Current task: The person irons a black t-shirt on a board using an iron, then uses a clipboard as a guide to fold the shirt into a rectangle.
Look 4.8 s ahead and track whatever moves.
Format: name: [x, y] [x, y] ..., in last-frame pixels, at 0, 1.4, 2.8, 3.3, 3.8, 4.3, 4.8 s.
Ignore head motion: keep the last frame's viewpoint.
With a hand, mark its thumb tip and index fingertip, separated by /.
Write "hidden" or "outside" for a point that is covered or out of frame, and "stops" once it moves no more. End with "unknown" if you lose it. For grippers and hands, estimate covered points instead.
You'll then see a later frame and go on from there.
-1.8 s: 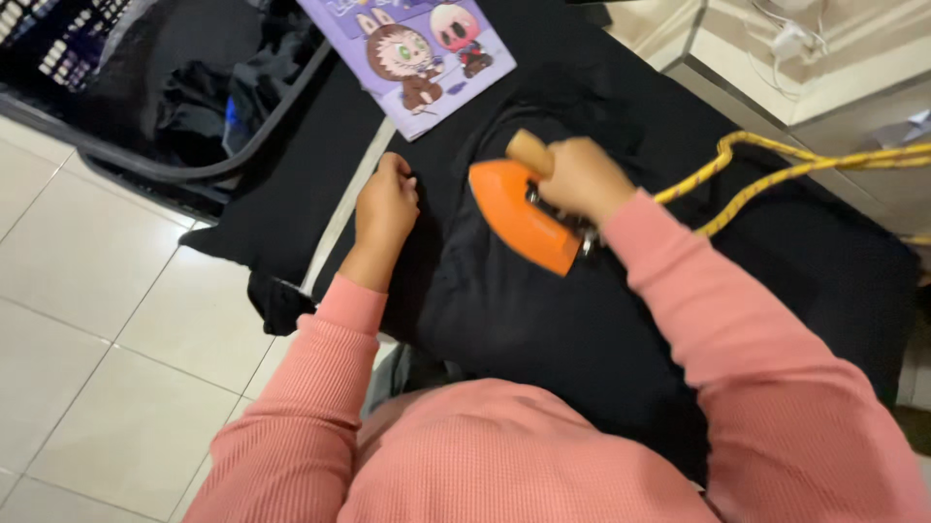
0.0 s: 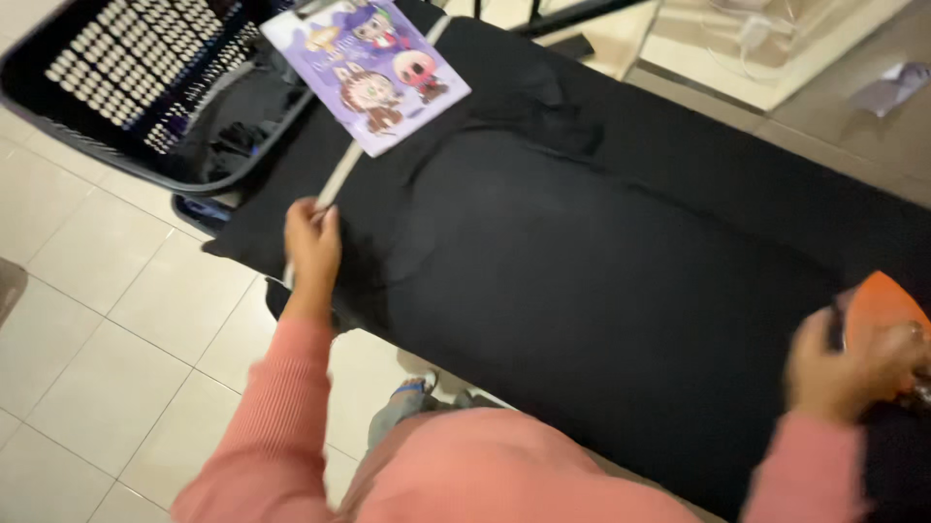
orange iron with wooden handle: [890, 323] [872, 316] stops
purple cartoon clipboard: [367, 65] [431, 261] [402, 217] stops
black t-shirt: [567, 276] [567, 276] [530, 286] [505, 321] [490, 331] [543, 272] [548, 278]
left hand: [332, 212]/[314, 204] [288, 295]/[301, 275] [324, 371]/[337, 352] [253, 445]/[271, 412] [198, 376]/[222, 360] [382, 147]/[387, 143] [351, 142]/[355, 142]
right hand: [826, 318]/[852, 302] [506, 279]/[534, 269] [619, 481]/[601, 463] outside outside [789, 376]/[819, 387] [802, 361]/[824, 367]

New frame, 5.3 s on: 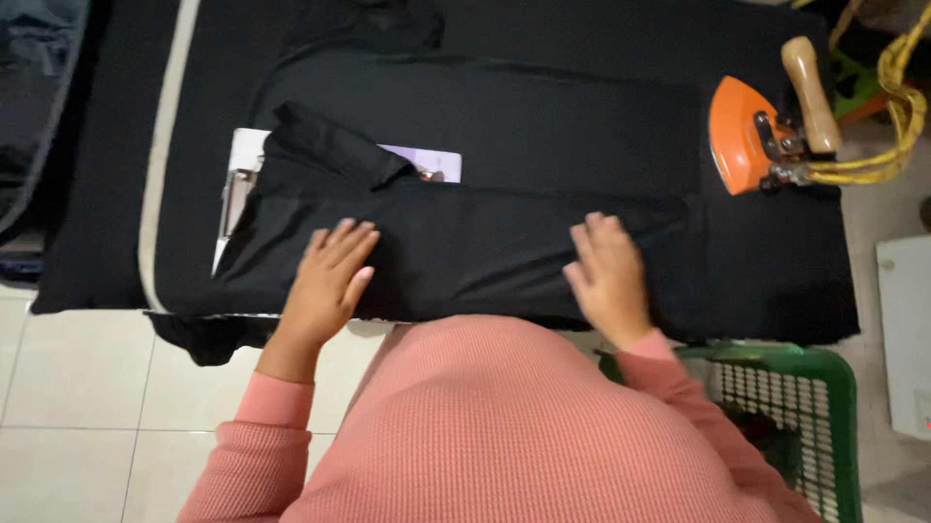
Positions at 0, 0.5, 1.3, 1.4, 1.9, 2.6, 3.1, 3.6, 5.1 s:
black t-shirt: [473, 203] [473, 203] [471, 201] [474, 202] [483, 208] [455, 190] [465, 198] [474, 186] [460, 215]
left hand: [368, 265]/[373, 231] [296, 252]/[267, 210] [238, 201]/[322, 193] [242, 200]/[323, 193] [307, 208]/[309, 189] [327, 242]/[302, 191] [439, 265]/[454, 240] [443, 242]/[444, 198] [236, 250]/[231, 246]
right hand: [581, 257]/[593, 222] [655, 262]/[697, 247] [359, 279]/[346, 275] [387, 296]/[383, 291] [421, 213]/[430, 219] [438, 252]/[436, 209] [647, 207]/[653, 200] [627, 248]/[653, 220] [684, 271]/[681, 270]

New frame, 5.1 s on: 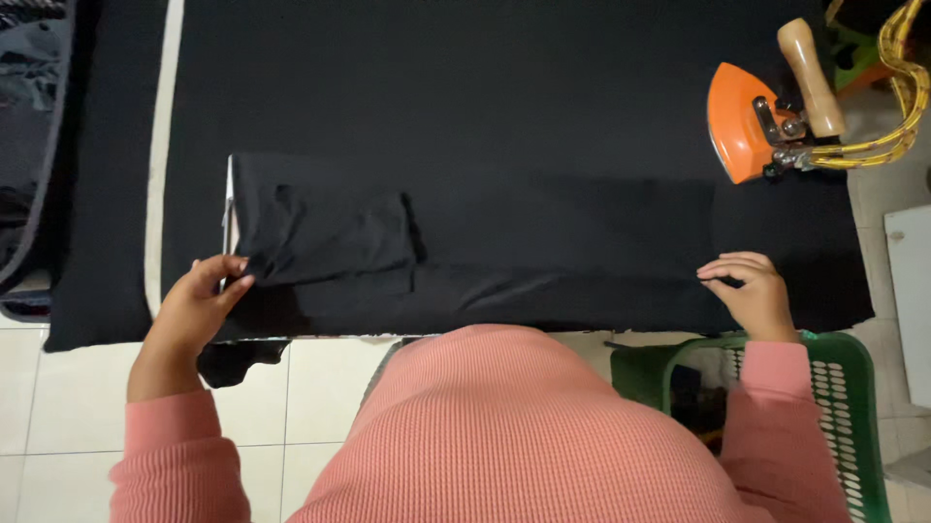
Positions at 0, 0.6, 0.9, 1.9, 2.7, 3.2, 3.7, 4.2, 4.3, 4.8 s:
purple cartoon clipboard: [230, 203] [230, 203] [230, 203] [230, 203] [237, 198] [79, 231] [221, 230] [378, 229] [366, 227] [336, 227]
black t-shirt: [473, 237] [436, 269] stops
left hand: [249, 284]/[244, 280] [249, 283]/[237, 272] [316, 263]/[296, 221] [295, 213]/[267, 183] [236, 219]/[226, 224] outside unknown
right hand: [706, 278]/[703, 277] [745, 281]/[719, 262] [619, 206]/[638, 177] [378, 229]/[375, 202] [647, 225]/[679, 208] [657, 238]/[691, 223] [591, 184]/[604, 156] [453, 245]/[485, 209] [446, 248]/[481, 211] [414, 243]/[445, 208]

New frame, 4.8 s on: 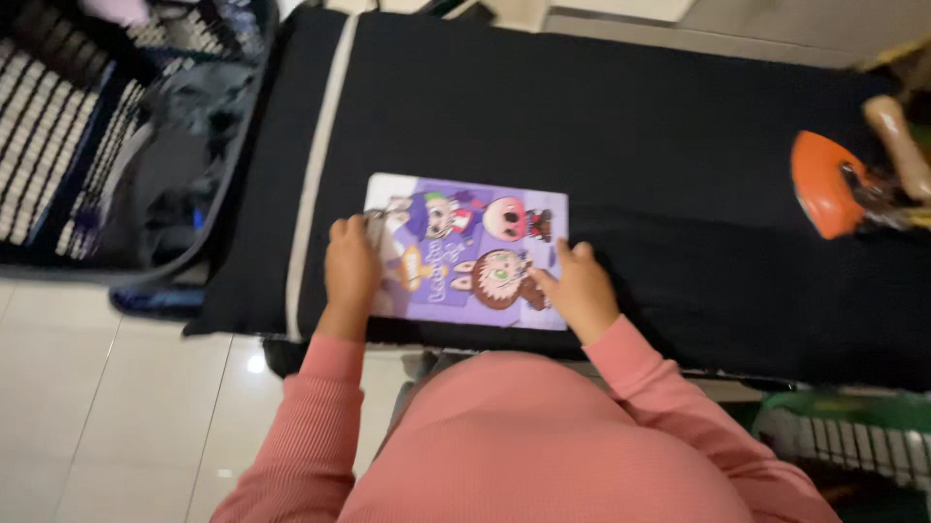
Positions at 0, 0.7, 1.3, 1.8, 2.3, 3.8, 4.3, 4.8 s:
purple cartoon clipboard: [464, 251] [514, 214] [664, 274] [649, 275] [638, 279] [506, 130] stops
black t-shirt: [604, 269] [604, 269] [604, 269] [619, 273] [581, 271] [544, 281] [547, 276] [552, 267]
left hand: [364, 242]/[364, 227] [466, 157]/[484, 155] [576, 275]/[549, 245] [590, 255]/[562, 235] [582, 258]/[558, 239] [574, 167]/[559, 156] [709, 234]/[696, 228] [708, 228]/[685, 223]
right hand: [533, 271]/[560, 241] [563, 236]/[551, 262] [772, 284]/[763, 273] [771, 295]/[784, 294] [745, 297]/[742, 278] [736, 348]/[743, 331] [718, 344]/[716, 341] [711, 345]/[704, 336]

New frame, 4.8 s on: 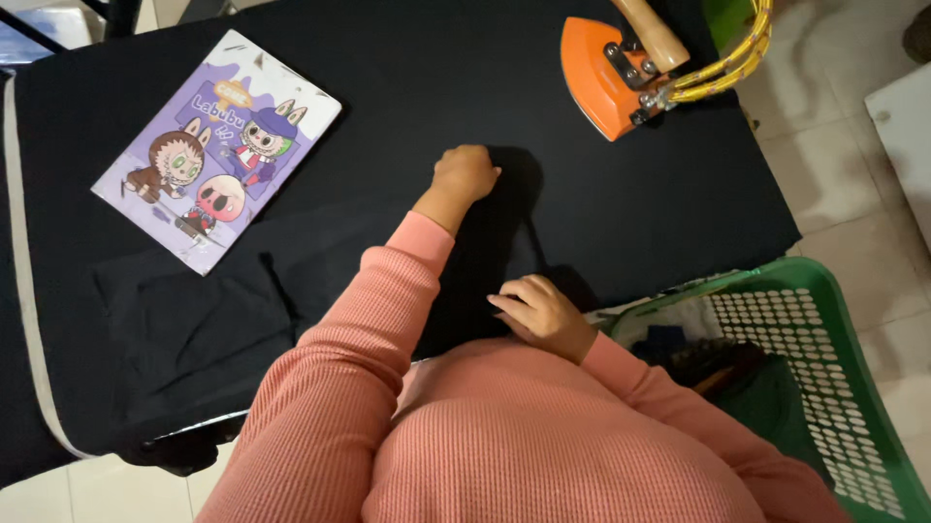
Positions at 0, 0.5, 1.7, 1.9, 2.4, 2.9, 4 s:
purple cartoon clipboard: [217, 151] [217, 151] [219, 123] [178, 107] [421, 245] [443, 251] [463, 240]
black t-shirt: [327, 283] [302, 316] [302, 316] [302, 316] [302, 316] [302, 316] [295, 307]
left hand: [499, 168]/[481, 169] [504, 158]/[505, 136] [163, 149]/[169, 136] [125, 175]/[133, 153] [281, 294]/[288, 274] [333, 291]/[338, 259] [359, 283]/[352, 268]
right hand: [498, 312]/[493, 302] [490, 321]/[488, 308] [556, 218]/[550, 205] [539, 180]/[493, 180] [554, 218]/[554, 212] [537, 228]/[545, 211] [535, 195]/[519, 200]

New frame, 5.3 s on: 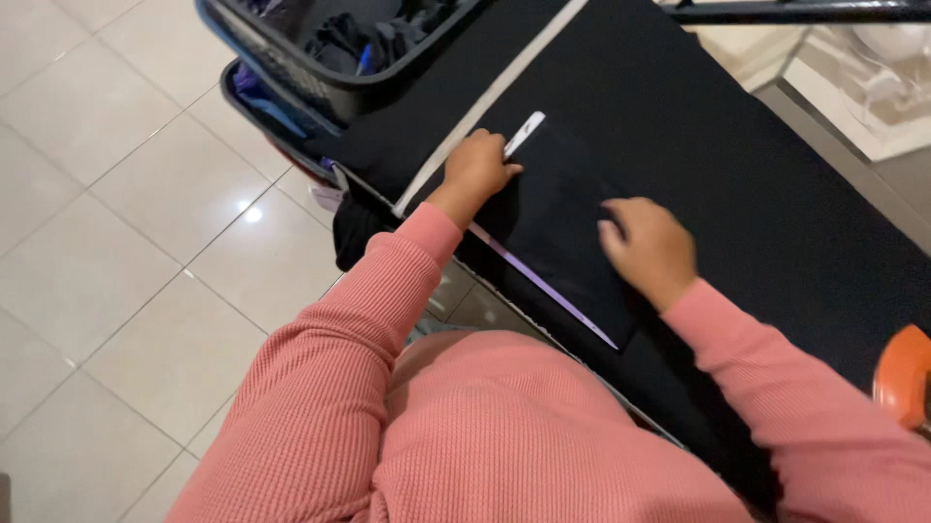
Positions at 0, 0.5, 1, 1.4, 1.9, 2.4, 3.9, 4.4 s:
purple cartoon clipboard: [545, 240] [601, 263] [718, 256] [739, 322] [672, 265] [670, 261] [527, 171] [527, 171]
black t-shirt: [560, 232] [616, 263] [728, 252] [747, 330] [716, 346] [704, 341] [719, 357] [714, 366]
left hand: [519, 169]/[500, 160] [517, 204]/[505, 198] [590, 267]/[582, 288] [650, 229]/[686, 242] [646, 264]/[654, 255] [655, 259]/[651, 245] [638, 329]/[629, 296] [646, 336]/[663, 323]
right hand: [607, 225]/[609, 207] [670, 284]/[688, 297] [803, 238]/[792, 230] [885, 435]/[809, 365] [774, 422]/[755, 392] [756, 386]/[781, 360] [701, 269]/[712, 246] [712, 299]/[715, 281]

